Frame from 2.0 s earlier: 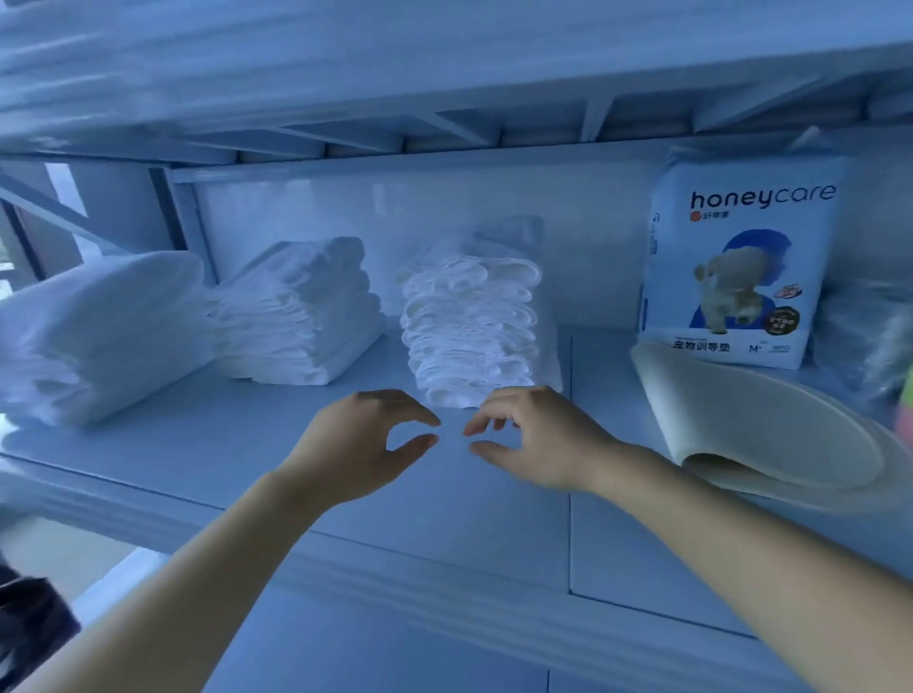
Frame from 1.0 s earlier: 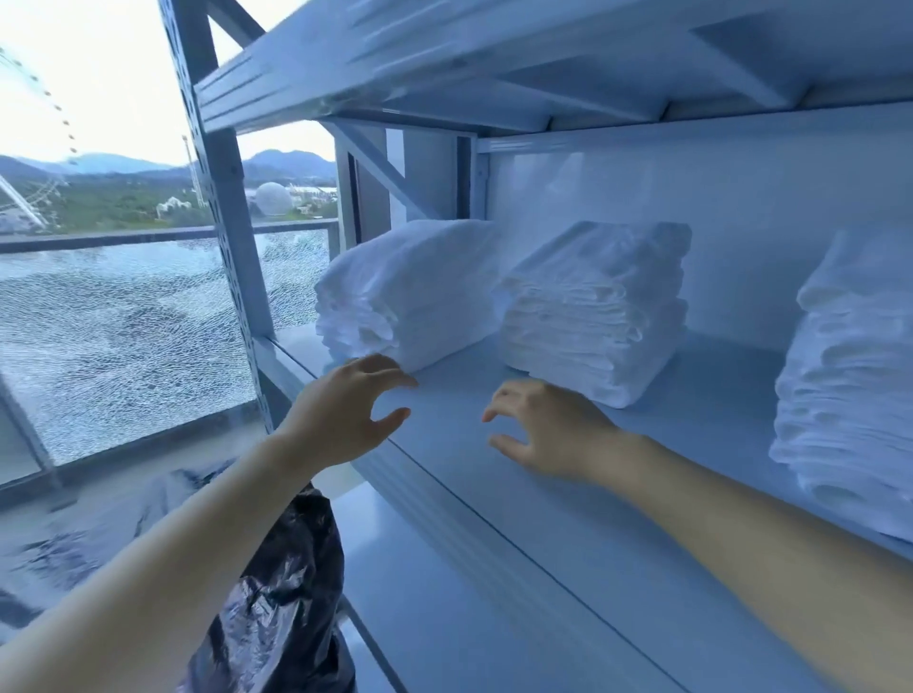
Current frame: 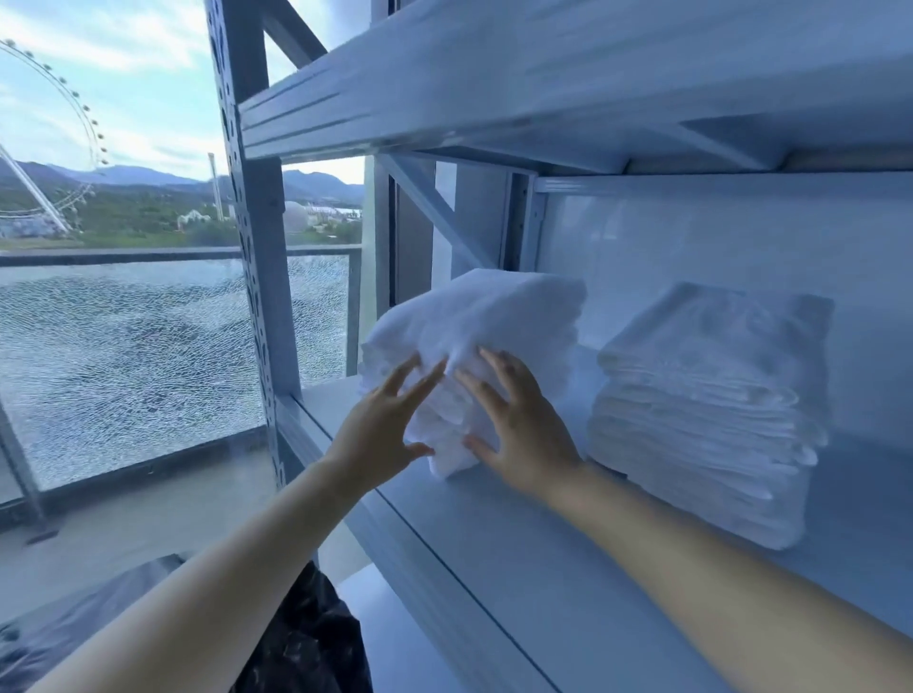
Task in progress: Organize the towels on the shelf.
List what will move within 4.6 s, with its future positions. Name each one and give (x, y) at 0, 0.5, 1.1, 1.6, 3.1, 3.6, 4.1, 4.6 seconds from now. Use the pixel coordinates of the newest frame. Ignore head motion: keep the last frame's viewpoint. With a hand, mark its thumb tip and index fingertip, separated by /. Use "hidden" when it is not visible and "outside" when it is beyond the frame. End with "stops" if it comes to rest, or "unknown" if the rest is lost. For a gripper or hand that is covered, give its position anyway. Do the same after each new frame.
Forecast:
short stack of folded white towels: (471, 350) (488, 333) (504, 329) (521, 327) (530, 320) (531, 317) stops
left hand: (435, 451)/(440, 353) (461, 417)/(464, 337) (460, 394)/(472, 335) (494, 380)/(503, 329) (491, 379)/(514, 358) (502, 383)/(510, 354) (516, 349)/(525, 321) (615, 361)/(628, 303)
right hand: (463, 434)/(457, 365) (481, 402)/(481, 350) (493, 397)/(502, 340) (524, 384)/(521, 330) (537, 398)/(532, 355) (541, 387)/(531, 349) (554, 364)/(539, 310) (635, 385)/(651, 326)

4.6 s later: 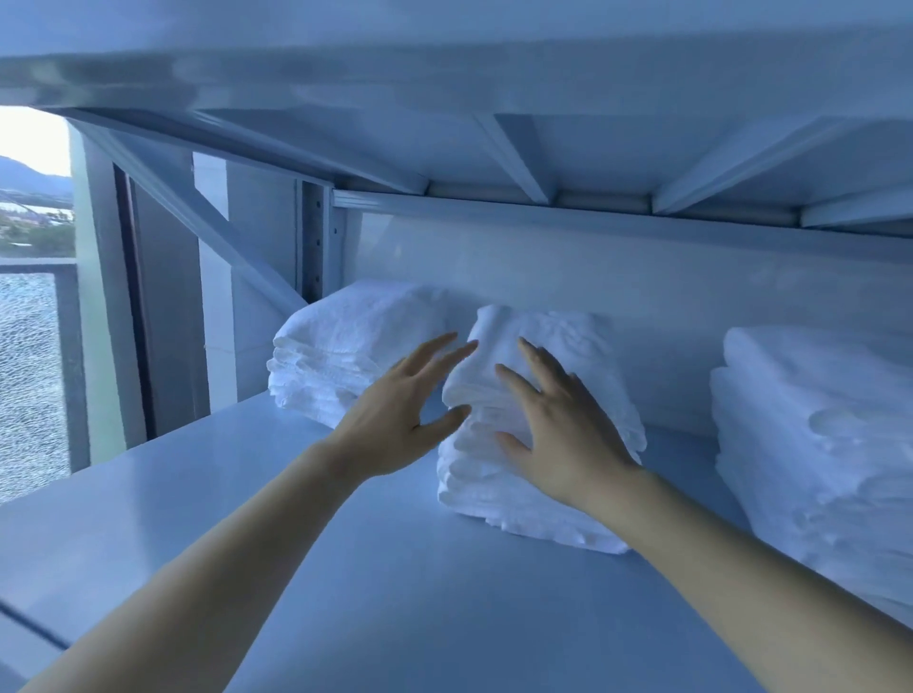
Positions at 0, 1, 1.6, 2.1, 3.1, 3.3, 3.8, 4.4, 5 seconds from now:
medium stack of folded white towels: (539, 421) (529, 407) (470, 380) (470, 374) (473, 371) (471, 368) (470, 372) (454, 369) (454, 369)
left hand: (468, 404)/(473, 337) (455, 471)/(517, 390) (412, 437)/(446, 357) (419, 429)/(439, 388) (354, 424)/(370, 363) (358, 410)/(379, 362) (387, 424)/(404, 378) (610, 448)/(614, 401) (893, 580)/outside
right hand: (490, 426)/(495, 358) (534, 504)/(534, 395) (460, 446)/(460, 362) (485, 470)/(474, 409) (448, 433)/(421, 390) (464, 438)/(423, 391) (493, 454)/(458, 406) (638, 494)/(629, 436) outside

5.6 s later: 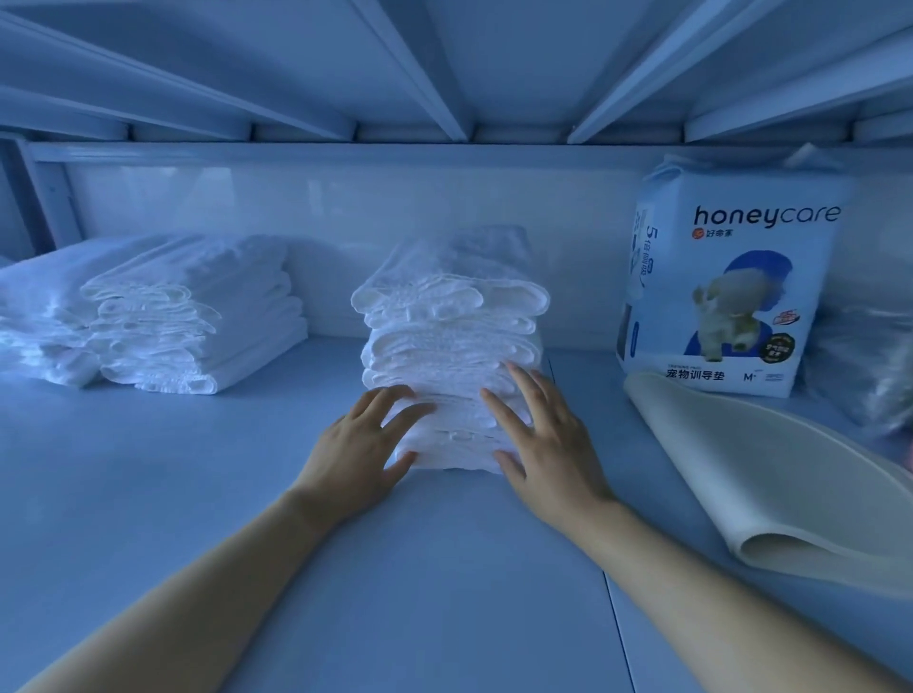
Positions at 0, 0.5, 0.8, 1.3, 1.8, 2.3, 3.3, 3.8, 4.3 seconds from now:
tall stack of folded white towels: (452, 350) (455, 351) (461, 350) (416, 341) (342, 334) (327, 325) (306, 316) (295, 312) (271, 308)
left hand: (416, 455)/(429, 407) (406, 456)/(436, 412) (397, 447)/(435, 413) (331, 422)/(374, 393) (247, 412)/(289, 380) (214, 416)/(264, 372) (246, 396)/(269, 362) (231, 393)/(287, 367) (245, 387)/(274, 364)
right hand: (503, 454)/(488, 395) (490, 469)/(484, 393) (489, 454)/(479, 382) (427, 439)/(406, 374) (339, 425)/(319, 362) (312, 405)/(297, 341) (310, 397)/(300, 341) (324, 413)/(302, 370) (319, 384)/(305, 360)

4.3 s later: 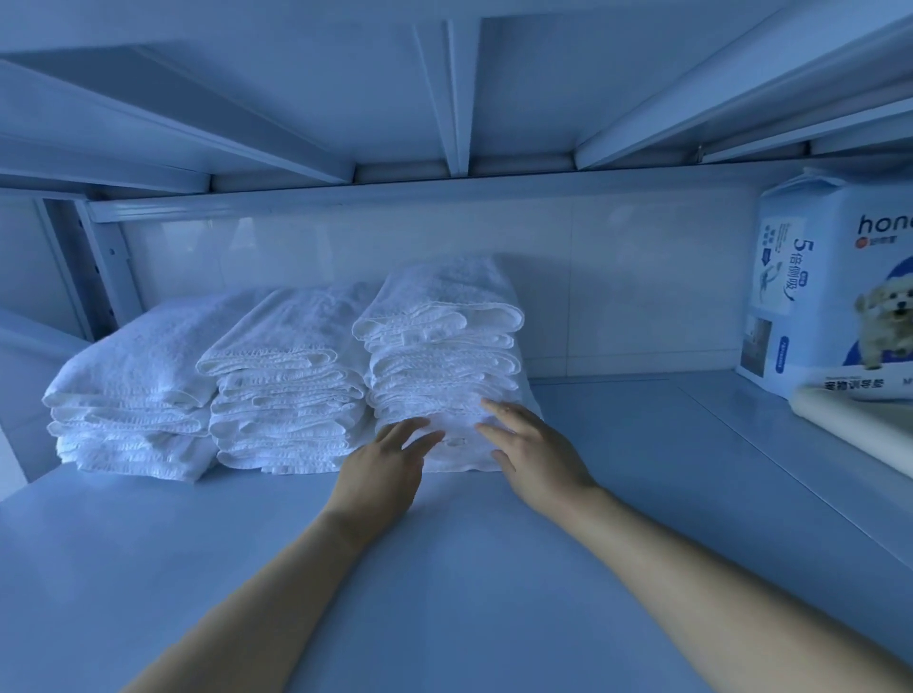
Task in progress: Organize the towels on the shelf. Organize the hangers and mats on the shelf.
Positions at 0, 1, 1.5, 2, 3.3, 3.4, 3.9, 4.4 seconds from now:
tall stack of folded white towels: (442, 364) (633, 395) hidden hidden hidden hidden hidden hidden
left hand: (414, 458)/(441, 427) outside unknown
right hand: (501, 445)/(476, 419) outside unknown

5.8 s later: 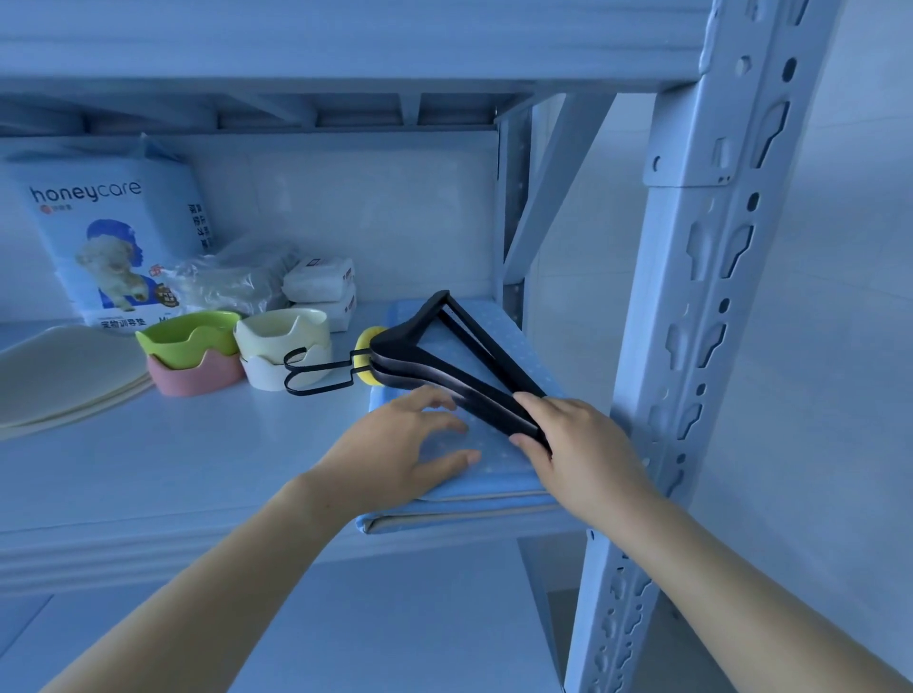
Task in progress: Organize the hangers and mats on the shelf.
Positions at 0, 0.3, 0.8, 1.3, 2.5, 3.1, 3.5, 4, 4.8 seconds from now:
bunch of black hangers: (442, 364) (446, 367) (449, 348) (455, 336) (452, 332) (446, 326) (435, 322) (437, 323) (429, 311)
folded blue polka-dot mat: (464, 436) (466, 435) (467, 406) (470, 397) (461, 398) (452, 397) stops
left hand: (479, 455)/(474, 426) (481, 498)/(475, 421) (476, 457)/(470, 400) (472, 439)/(469, 390) (465, 433)/(458, 389) (447, 375)/(441, 369) (412, 339)/(428, 315) (410, 339)/(433, 306) (393, 316)/(409, 294)
right hand: (507, 423)/(509, 381) (507, 424)/(513, 381) (510, 400)/(510, 372) (509, 389)/(511, 360) (500, 384)/(506, 367) (477, 372)/(497, 352) (448, 348)/(463, 348) (451, 345)/(458, 342) (443, 330)/(448, 323)

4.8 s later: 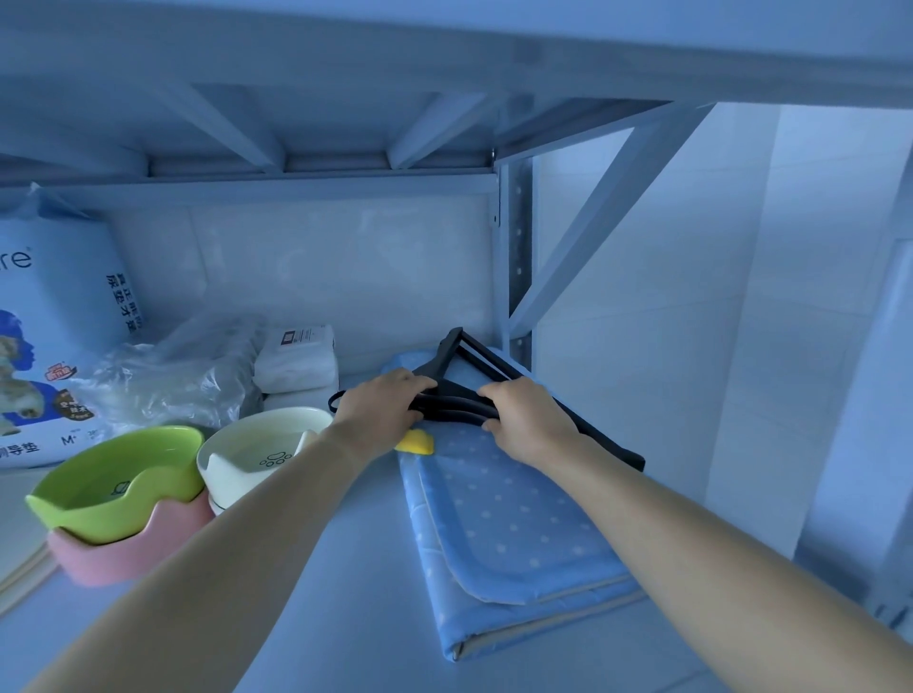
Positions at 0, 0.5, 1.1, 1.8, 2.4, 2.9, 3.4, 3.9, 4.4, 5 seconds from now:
bunch of black hangers: (464, 393) (461, 394) (480, 393) (472, 389) (489, 403) (489, 403) (486, 394) (472, 389) (475, 389) (482, 390)
folded blue polka-dot mat: (502, 512) (502, 512) (502, 512) (502, 512) (492, 496) (511, 494) (502, 478) stops
left hand: (418, 404)/(434, 373) (426, 422)/(433, 400) (472, 449)/(466, 422) (471, 448)/(469, 440) (472, 472)/(464, 445) (504, 507)/(485, 468) (485, 478)/(479, 453) (484, 440)/(496, 393) (490, 426)/(501, 400) (489, 456)/(481, 416)
right hand: (490, 418)/(492, 407) (485, 426)/(485, 406) (543, 439)/(534, 419) (532, 433)/(518, 412) (538, 507)/(531, 483) (534, 547)/(522, 498) (553, 457)/(544, 425) (567, 456)/(538, 408) (572, 457)/(537, 418) (549, 451)/(533, 417)

